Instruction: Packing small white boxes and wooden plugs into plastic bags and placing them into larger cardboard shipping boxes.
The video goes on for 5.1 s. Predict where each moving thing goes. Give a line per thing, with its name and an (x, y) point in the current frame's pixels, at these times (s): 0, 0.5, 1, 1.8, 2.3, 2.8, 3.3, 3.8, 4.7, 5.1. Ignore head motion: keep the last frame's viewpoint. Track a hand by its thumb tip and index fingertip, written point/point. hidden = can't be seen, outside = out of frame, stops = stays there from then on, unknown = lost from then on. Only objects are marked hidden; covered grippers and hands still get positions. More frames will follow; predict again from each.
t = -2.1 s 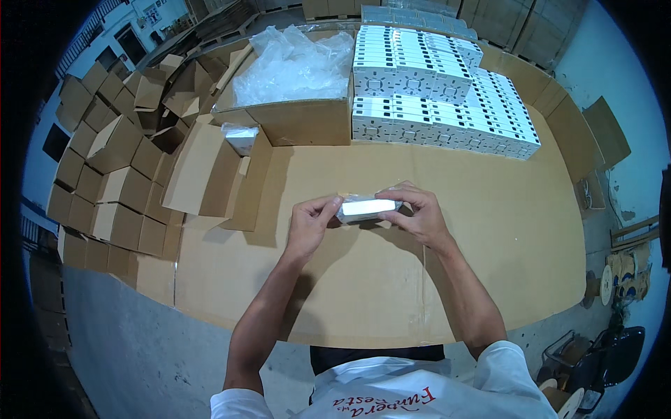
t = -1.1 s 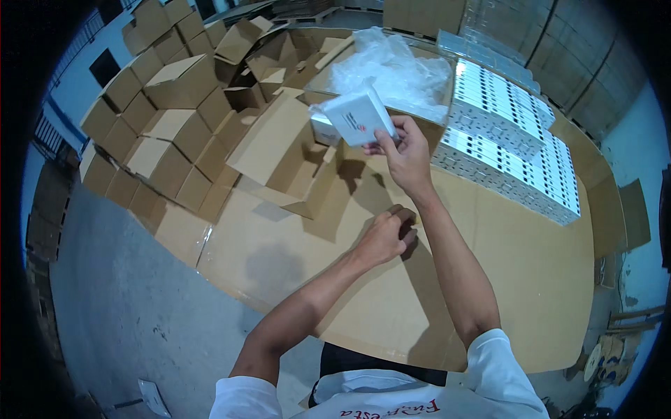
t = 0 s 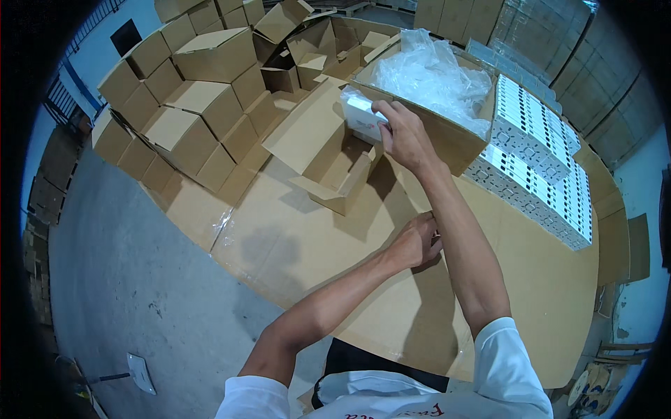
small white box: hidden hidden hidden (589, 137) (589, 152) (594, 195) (496, 232) (490, 223) (489, 225) (490, 230)
left hand: (440, 241)/(445, 225) (439, 250)/(443, 227) (465, 233)/(467, 223) (519, 214)/(519, 207) (509, 220)/(510, 214) (502, 231)/(502, 224) (500, 219)/(502, 232) (501, 230)/(500, 215) (504, 180)/(501, 165) (521, 113)/(519, 105)
right hand: (383, 125)/(377, 111) (374, 128)/(374, 121) (456, 121)/(453, 104) (600, 149)/(601, 132) (598, 157)/(600, 149) (603, 212)/(610, 200) (524, 254)/(531, 240) (517, 244)/(525, 229) (512, 243)/(523, 225) (518, 247)/(529, 227)

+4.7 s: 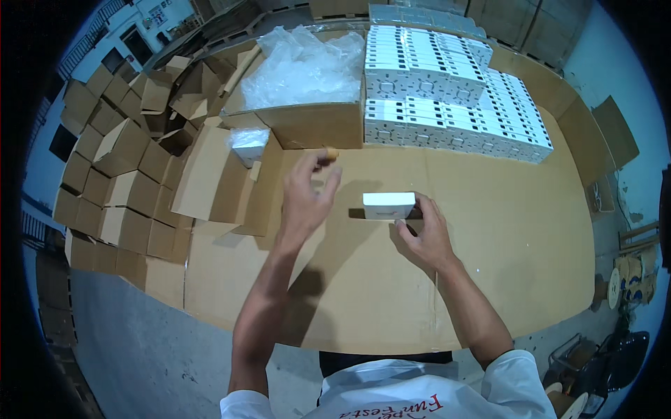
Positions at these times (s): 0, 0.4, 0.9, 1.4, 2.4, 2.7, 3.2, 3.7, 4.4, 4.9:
clear plastic bag: hidden hidden (325, 58) (324, 148) (368, 264) (383, 268) (389, 266) (388, 273) (383, 288) (385, 291)
left hand: (338, 169)/(331, 154) (339, 82)/(336, 74) (332, 44)/(325, 43) (287, 135)/(289, 131) (342, 267)/(346, 236) (364, 281)/(366, 244) (370, 275)/(374, 246) (369, 275)/(368, 251) (375, 282)/(381, 261) (369, 272)/(375, 260)
right hand: (401, 223)/(411, 196) (407, 225)/(417, 196) (411, 229)/(421, 197) (408, 239)/(430, 191) (399, 270)/(396, 263) (404, 271)/(402, 264) (414, 266)/(410, 238) (415, 268)/(411, 263) (403, 279)/(399, 273) (406, 274)/(399, 268)

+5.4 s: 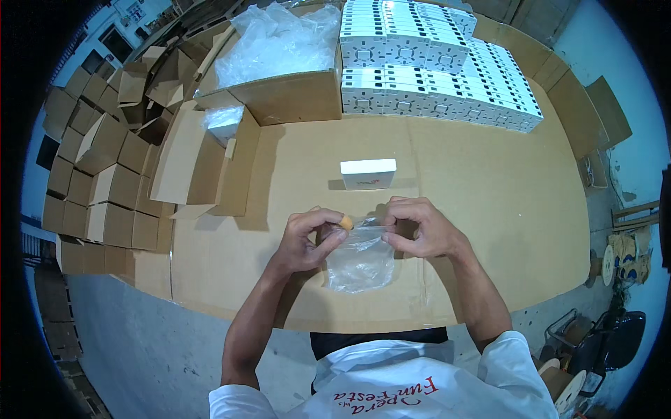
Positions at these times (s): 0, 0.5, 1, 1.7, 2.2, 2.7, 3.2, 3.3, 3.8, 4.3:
small white box: (368, 174) (368, 174) (368, 174) (389, 156) (376, 178) (362, 201) (343, 189) (350, 191) (357, 205) (354, 210)
clear plastic bag: (359, 257) (361, 240) (359, 236) (353, 226) (344, 222) (348, 227) (344, 217) (347, 216) (356, 209) (353, 207)
left hand: (342, 236)/(345, 223) (351, 241)/(341, 198) (349, 250)/(352, 217) (339, 235)/(341, 214) (332, 223)/(332, 203) (337, 227)/(337, 207) (331, 206)/(331, 189) (332, 207)/(330, 188) (336, 209)/(337, 189) (322, 203)/(336, 195)
right hand: (388, 240)/(395, 233) (392, 235)/(398, 228) (395, 211)/(392, 193) (412, 170)/(421, 165) (403, 185)/(413, 180) (387, 198)/(396, 190) (373, 205)/(376, 188) (365, 215)/(368, 197) (369, 205)/(367, 190) (374, 199)/(363, 193)

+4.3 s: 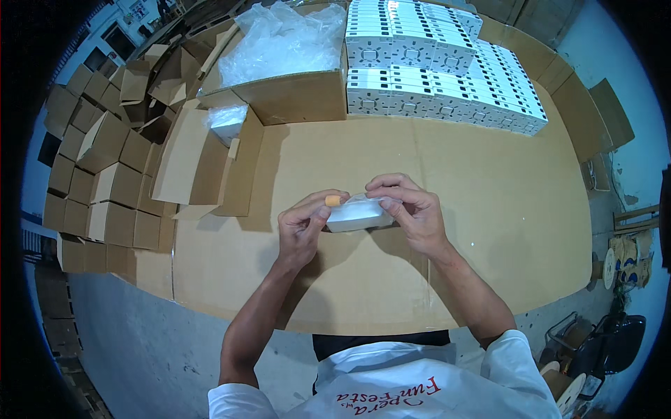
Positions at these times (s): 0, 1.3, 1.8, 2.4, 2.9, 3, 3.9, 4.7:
small white box: (359, 214) (358, 211) (357, 209) (359, 211) (358, 208) (357, 198) (222, 134) (239, 129)
clear plastic bag: (359, 212) (359, 209) (357, 205) (358, 210) (358, 209) (357, 199) (227, 132) (241, 126)
left hand: (327, 207)/(341, 198) (337, 223)/(346, 219) (327, 197)/(337, 200) (328, 199)/(335, 185) (340, 230)/(334, 206) (334, 230)/(324, 204) (283, 238)/(280, 223) (293, 227)/(294, 213)
right hand: (380, 203)/(369, 198) (384, 218)/(378, 215) (385, 212)/(368, 198) (371, 221)/(370, 202) (366, 218)/(366, 205) (359, 208)/(360, 195) (190, 158)/(188, 145) (205, 147)/(200, 141)

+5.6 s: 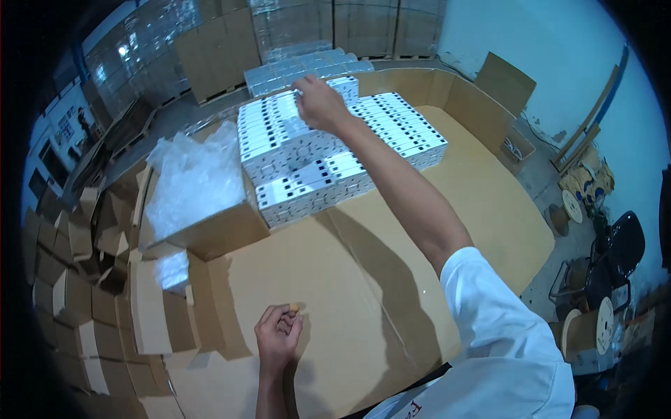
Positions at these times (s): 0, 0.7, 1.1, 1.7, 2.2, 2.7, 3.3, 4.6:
small white box: (344, 91) (353, 87) (372, 104) (314, 290) (290, 324) (299, 322) (297, 321) (305, 315)
left hand: (300, 316)/(294, 307) (311, 299)/(306, 290) (304, 320)/(298, 313) (281, 349)/(287, 342) (275, 348)/(271, 331) (281, 348)/(271, 330) (264, 355)/(250, 330) (167, 142)/(166, 139)
right hand: (299, 97)/(294, 87) (363, 88)/(354, 79) (381, 109)/(377, 95) (334, 309)/(318, 301) (307, 351)/(298, 344) (315, 336)/(318, 324) (310, 340)/(310, 323) (310, 323)/(307, 285)

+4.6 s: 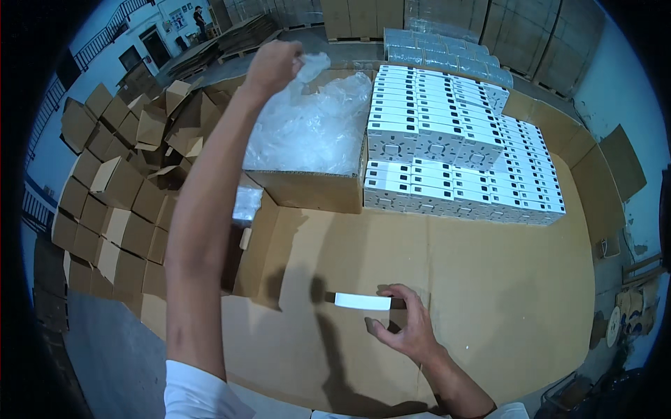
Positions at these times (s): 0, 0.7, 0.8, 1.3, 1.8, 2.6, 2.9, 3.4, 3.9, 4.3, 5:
small white box: (363, 302) (363, 302) (363, 302) (363, 302) (363, 302) (363, 302) (363, 302) (361, 305) (371, 304) (367, 328) (348, 324)
clear plastic bag: (309, 71) (348, 352) (360, 365) (355, 379) (347, 394) (339, 391) (336, 393) (341, 384) (341, 381) (345, 384) (336, 379)
left hand: (297, 61)/(298, 58) (315, 351)/(312, 337) (335, 365)/(332, 355) (344, 371)/(339, 357) (327, 376)/(325, 368) (332, 396)/(318, 358) (335, 395)/(336, 371) (336, 392)/(337, 371) (335, 388)/(336, 366) (338, 388)/(339, 363) (329, 369)/(331, 351)
right hand: (373, 324)/(391, 288) (388, 385)/(411, 353) (390, 383)/(405, 359) (385, 368)/(382, 365) (360, 384)/(360, 378) (367, 398)/(374, 395) (362, 397)/(360, 395) (365, 354)/(362, 345) (385, 360)/(393, 353) (382, 366)/(388, 361) (365, 368)/(371, 356)

